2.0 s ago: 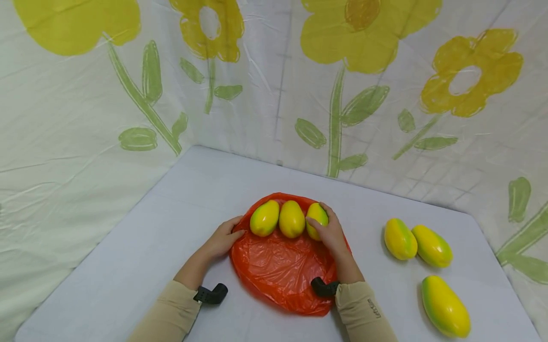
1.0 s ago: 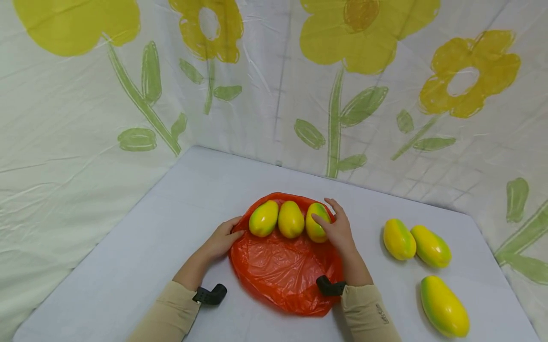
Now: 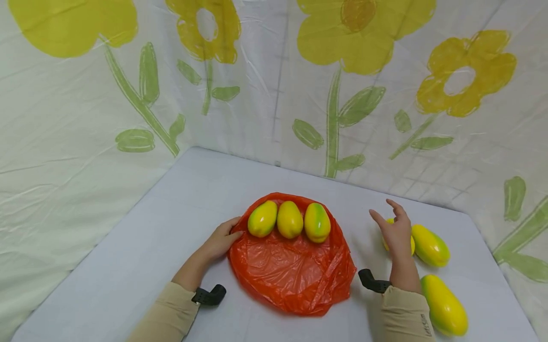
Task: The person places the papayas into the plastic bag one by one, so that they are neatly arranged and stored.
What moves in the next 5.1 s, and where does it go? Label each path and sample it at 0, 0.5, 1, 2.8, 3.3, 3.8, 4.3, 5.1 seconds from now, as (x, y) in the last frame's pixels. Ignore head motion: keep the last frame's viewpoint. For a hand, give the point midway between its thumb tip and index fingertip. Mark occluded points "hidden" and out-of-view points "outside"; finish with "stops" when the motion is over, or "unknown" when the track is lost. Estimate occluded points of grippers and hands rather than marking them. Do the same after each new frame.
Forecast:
yellow-green papaya: (398, 239) (398, 239) (398, 239) (387, 234) (387, 234) (387, 234) (382, 228) (378, 229)
right hand: (377, 205) (394, 212) (395, 220) (385, 224) (386, 225) (386, 225) (382, 219) (381, 217)

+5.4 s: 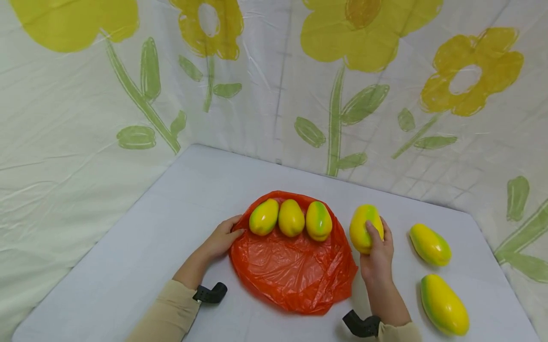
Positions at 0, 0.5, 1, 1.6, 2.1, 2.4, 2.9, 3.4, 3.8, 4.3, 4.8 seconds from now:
yellow-green papaya: (366, 229) (339, 231) (306, 240) (279, 250) (267, 256) (261, 258) (257, 259) stops
right hand: (371, 217) (344, 220) (310, 228) (284, 237) (271, 243) (264, 244) (259, 246) stops

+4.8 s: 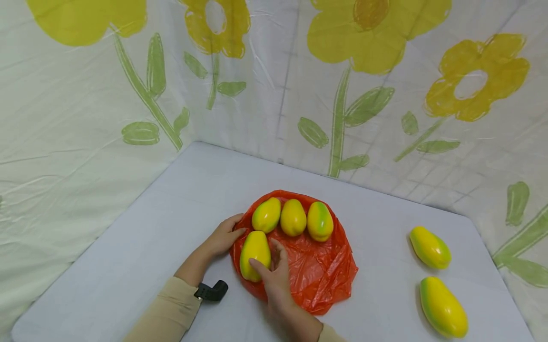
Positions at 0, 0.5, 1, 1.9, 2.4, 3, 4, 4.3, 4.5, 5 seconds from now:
yellow-green papaya: (444, 307) (444, 307) (444, 307) (444, 307) (444, 307) (448, 310) (451, 313) (445, 308) (432, 293) (389, 268)
right hand: (259, 248) (273, 243) (308, 244) (406, 252) (446, 265) (441, 281) (448, 293) (443, 286) (430, 271) (382, 248)

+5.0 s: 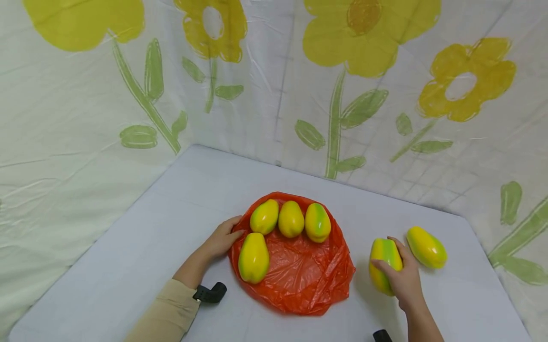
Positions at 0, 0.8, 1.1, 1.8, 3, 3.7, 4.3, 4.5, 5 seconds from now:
yellow-green papaya: (385, 266) (306, 259) (292, 261) (284, 263) stops
right hand: (379, 247) (299, 242) (287, 242) (281, 245) (301, 239) (367, 220) (419, 213) (429, 218) (424, 229)

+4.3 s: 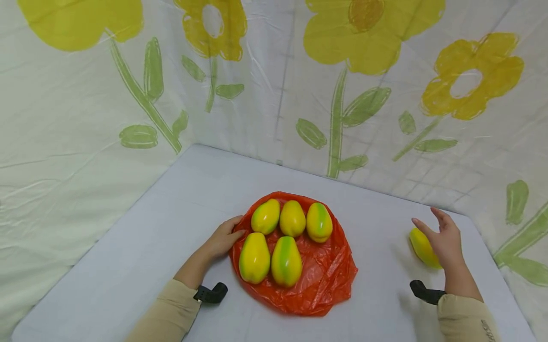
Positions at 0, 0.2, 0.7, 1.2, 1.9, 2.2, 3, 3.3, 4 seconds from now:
yellow-green papaya: (426, 247) (426, 247) (430, 247) (431, 247) (417, 249) (409, 249) (364, 253) (339, 260) (320, 264)
right hand: (422, 213) (433, 218) (427, 229) (426, 233) (416, 233) (406, 234) (364, 237) (338, 243) (320, 249)

